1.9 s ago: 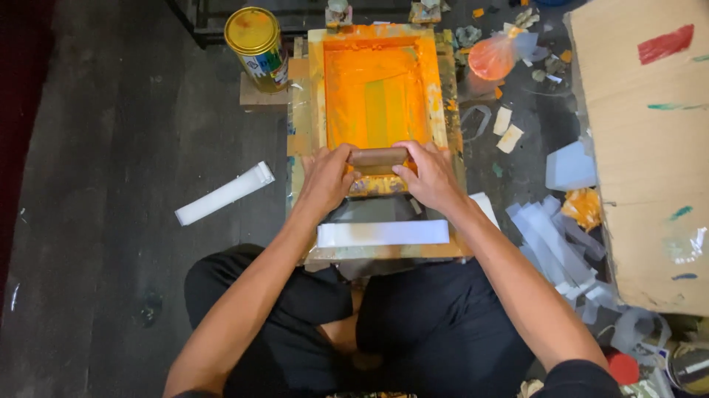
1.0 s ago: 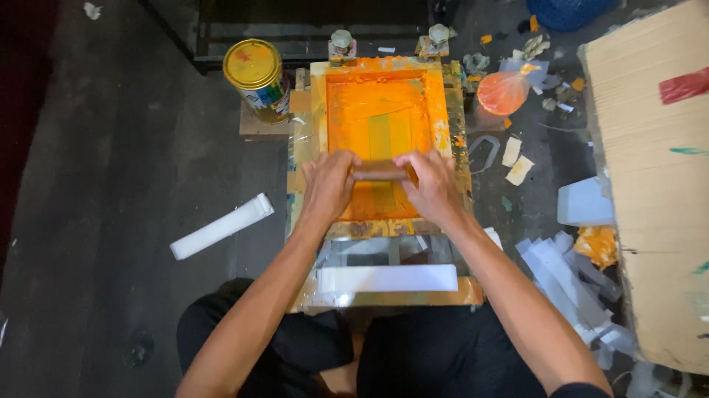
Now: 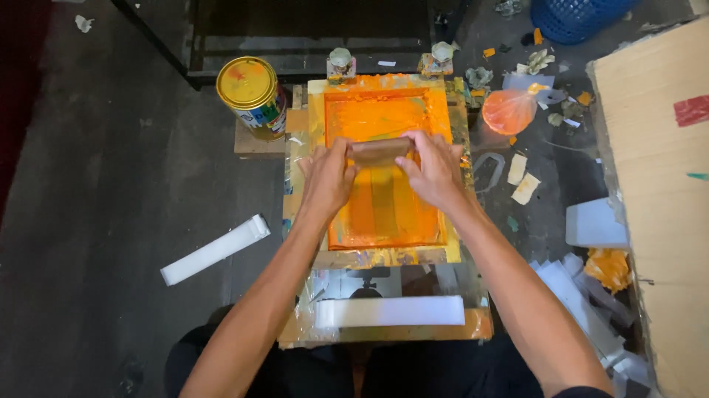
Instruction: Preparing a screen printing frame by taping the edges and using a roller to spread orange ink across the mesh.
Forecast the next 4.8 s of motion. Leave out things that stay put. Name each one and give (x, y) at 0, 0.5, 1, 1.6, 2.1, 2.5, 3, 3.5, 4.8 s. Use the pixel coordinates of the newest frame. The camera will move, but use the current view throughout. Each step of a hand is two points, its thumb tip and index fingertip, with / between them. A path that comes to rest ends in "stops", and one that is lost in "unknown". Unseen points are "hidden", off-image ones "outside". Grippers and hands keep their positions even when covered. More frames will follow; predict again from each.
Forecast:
wooden squeegee: (381, 150) (383, 255) (379, 269) (365, 162) (384, 317) (379, 248) (375, 138) (392, 303) (511, 384)
left hand: (356, 171)/(353, 154) (354, 216)/(356, 205) (356, 234)/(355, 208) (345, 168)/(350, 156) (350, 241)/(356, 226) (355, 224)/(356, 193) (357, 154)/(358, 137) (354, 233)/(358, 214) (326, 246)/(309, 209)
right hand: (398, 162)/(401, 140) (408, 214)/(401, 203) (401, 226)/(402, 197) (399, 170)/(397, 155) (408, 244)/(405, 224) (399, 215)/(401, 188) (398, 151)/(402, 131) (407, 239)/(403, 217) (438, 251)/(467, 211)

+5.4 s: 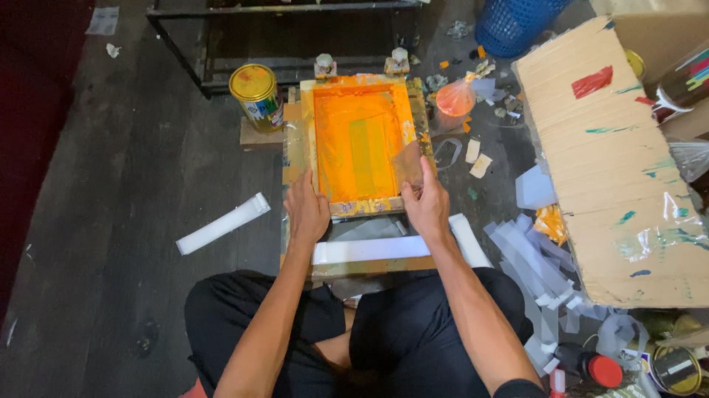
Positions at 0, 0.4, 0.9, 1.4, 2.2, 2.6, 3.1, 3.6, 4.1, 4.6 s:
orange-inked screen printing frame: (360, 144) (359, 144) (358, 144) (357, 123) (360, 113) (361, 114) (358, 140) stops
translucent plastic strip: hidden hidden hidden (364, 195) (364, 190) (355, 194) (383, 166) (255, 171) (205, 207) (203, 227)
left hand: (318, 194)/(309, 168) (318, 195)/(311, 169) (331, 220)/(305, 178) (322, 175)/(278, 132) (315, 153)/(271, 112) (317, 157)/(272, 115) (325, 217)/(294, 171) (246, 182)/(283, 194) (185, 243)/(197, 246) (184, 224)/(186, 225)
right hand: (404, 186)/(422, 157) (405, 188)/(424, 159) (418, 187)/(433, 176) (391, 223)/(392, 221) (372, 224)/(371, 206) (388, 219)/(384, 222) (448, 154)/(438, 150) (273, 201)/(266, 199) (210, 199)/(227, 190) (189, 217)/(182, 214)

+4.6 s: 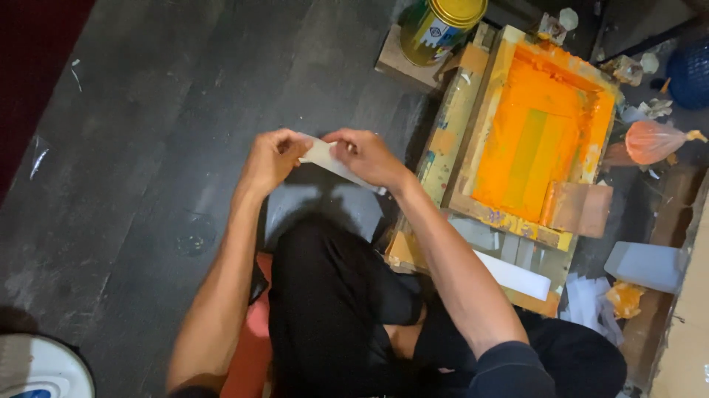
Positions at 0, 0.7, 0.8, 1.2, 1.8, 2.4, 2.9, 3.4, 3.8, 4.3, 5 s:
translucent plastic strip: (336, 164) (319, 146) (319, 145) (318, 145) (337, 150) hidden hidden hidden hidden hidden hidden
translucent plastic strip: hidden hidden hidden hidden hidden hidden hidden hidden (589, 300) (572, 296) (598, 337)
stack of white plastic strips: (496, 271) (496, 271) (496, 271) (496, 271) (496, 271) (496, 271) (499, 271) (505, 277) (531, 295) stops
left hand: (309, 145)/(308, 146) (278, 143)/(265, 139) (278, 144)/(253, 138) (279, 133)/(268, 132) (332, 115)/(325, 110) (476, 260)/(475, 247) (471, 259)/(472, 249) (477, 254)/(476, 257) (493, 256)/(503, 231) (479, 250)/(481, 228) (528, 271)/(534, 263)
right hand: (330, 147)/(321, 139) (363, 140)/(365, 126) (363, 136)/(364, 122) (364, 146)/(361, 138) (411, 134)/(407, 127) (541, 274)/(538, 262) (527, 279)/(524, 268) (533, 282)/(531, 277) (595, 292)/(596, 282) (580, 294)/(578, 286) (547, 293)/(544, 267)

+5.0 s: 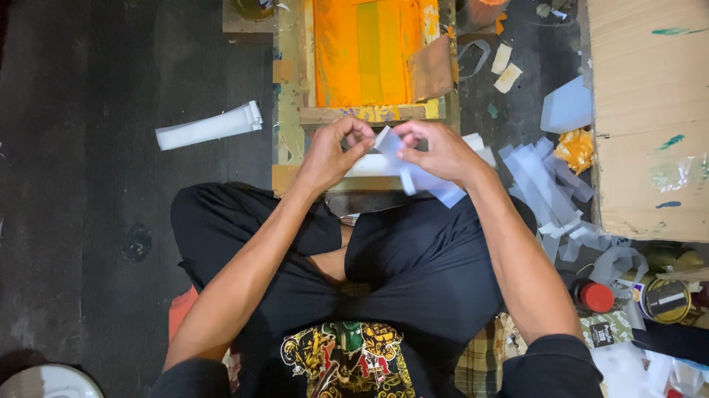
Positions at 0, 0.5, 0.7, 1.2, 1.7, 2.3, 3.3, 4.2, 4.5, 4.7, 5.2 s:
translucent plastic strip: (419, 169) (397, 149) (371, 149) (371, 149) (371, 149) (371, 149) hidden hidden hidden hidden hidden
translucent plastic strip: hidden (502, 146) (502, 146) (502, 146) (502, 146) (502, 146) (502, 146) (504, 137) (535, 120) (493, 94) (359, 157)
left hand: (371, 146)/(371, 136) (352, 171)/(352, 153) (349, 176)/(344, 161) (347, 173)/(345, 158) (348, 173)/(344, 156) (354, 166)/(350, 148) (341, 157)/(337, 147) (506, 139)/(508, 137) (504, 118)/(516, 109) (464, 79)/(460, 47) (321, 153)/(314, 132)
right hand: (399, 159)/(392, 138) (405, 161)/(405, 142) (388, 176)/(377, 159) (381, 180)/(376, 167) (363, 193)/(360, 188) (422, 158)/(414, 162) (413, 181)/(409, 144) (501, 158)/(508, 152) (535, 115)/(538, 110) (504, 112)/(492, 110) (393, 160)/(385, 148)

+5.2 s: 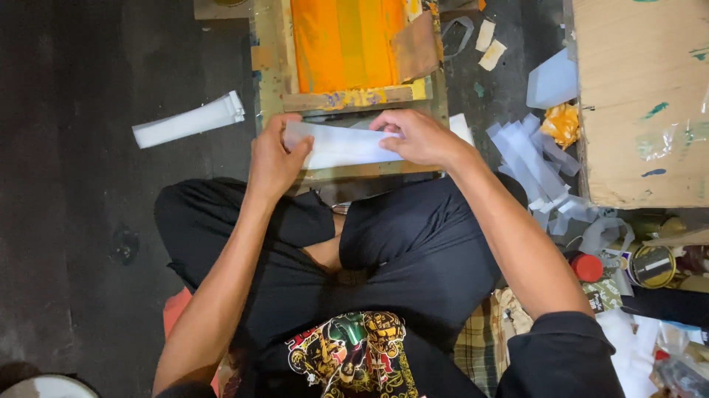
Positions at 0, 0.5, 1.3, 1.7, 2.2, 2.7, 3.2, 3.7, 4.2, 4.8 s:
translucent plastic strip: (346, 142) (365, 144) (358, 148) (353, 150) hidden hidden hidden hidden hidden hidden
left hand: (306, 140)/(297, 119) (339, 101)/(331, 78) (302, 138)/(308, 128) (314, 165)/(300, 140) (312, 157)/(308, 140) (317, 148)/(311, 137) (301, 166)/(291, 136) (299, 171)/(294, 141) (300, 162)/(298, 148) (311, 170)/(300, 118)
right hand: (381, 143)/(372, 131) (367, 136)/(366, 132) (403, 139)/(410, 127) (390, 159)/(385, 136) (389, 160)/(387, 137) (367, 143)/(364, 132) (374, 140)/(367, 130) (369, 140)/(365, 132) (375, 137)/(370, 131) (369, 141)/(361, 136)

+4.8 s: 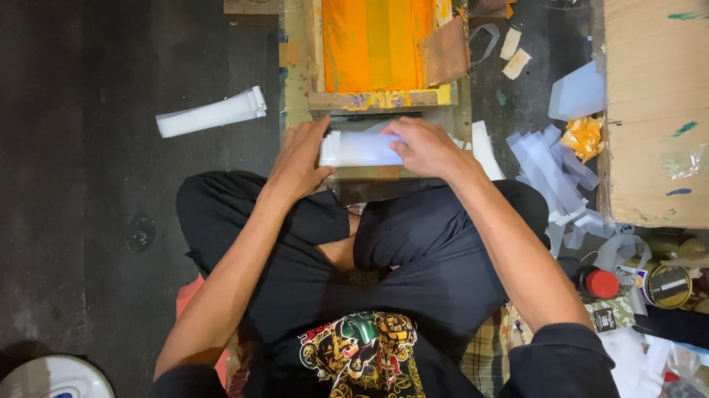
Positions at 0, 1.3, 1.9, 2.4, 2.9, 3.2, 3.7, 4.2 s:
left hand: (333, 168)/(326, 117) (370, 153)/(369, 123) (335, 166)/(334, 137) (336, 169)/(335, 138) (355, 142)/(350, 115) (352, 116)/(357, 99) (352, 153)/(351, 135) (353, 151)/(352, 138)
right hand: (393, 143)/(384, 137) (392, 151)/(388, 126) (410, 150)/(411, 128) (418, 164)/(414, 143) (402, 127)/(396, 118) (386, 110)/(403, 130) (395, 152)/(393, 135) (396, 157)/(397, 141)

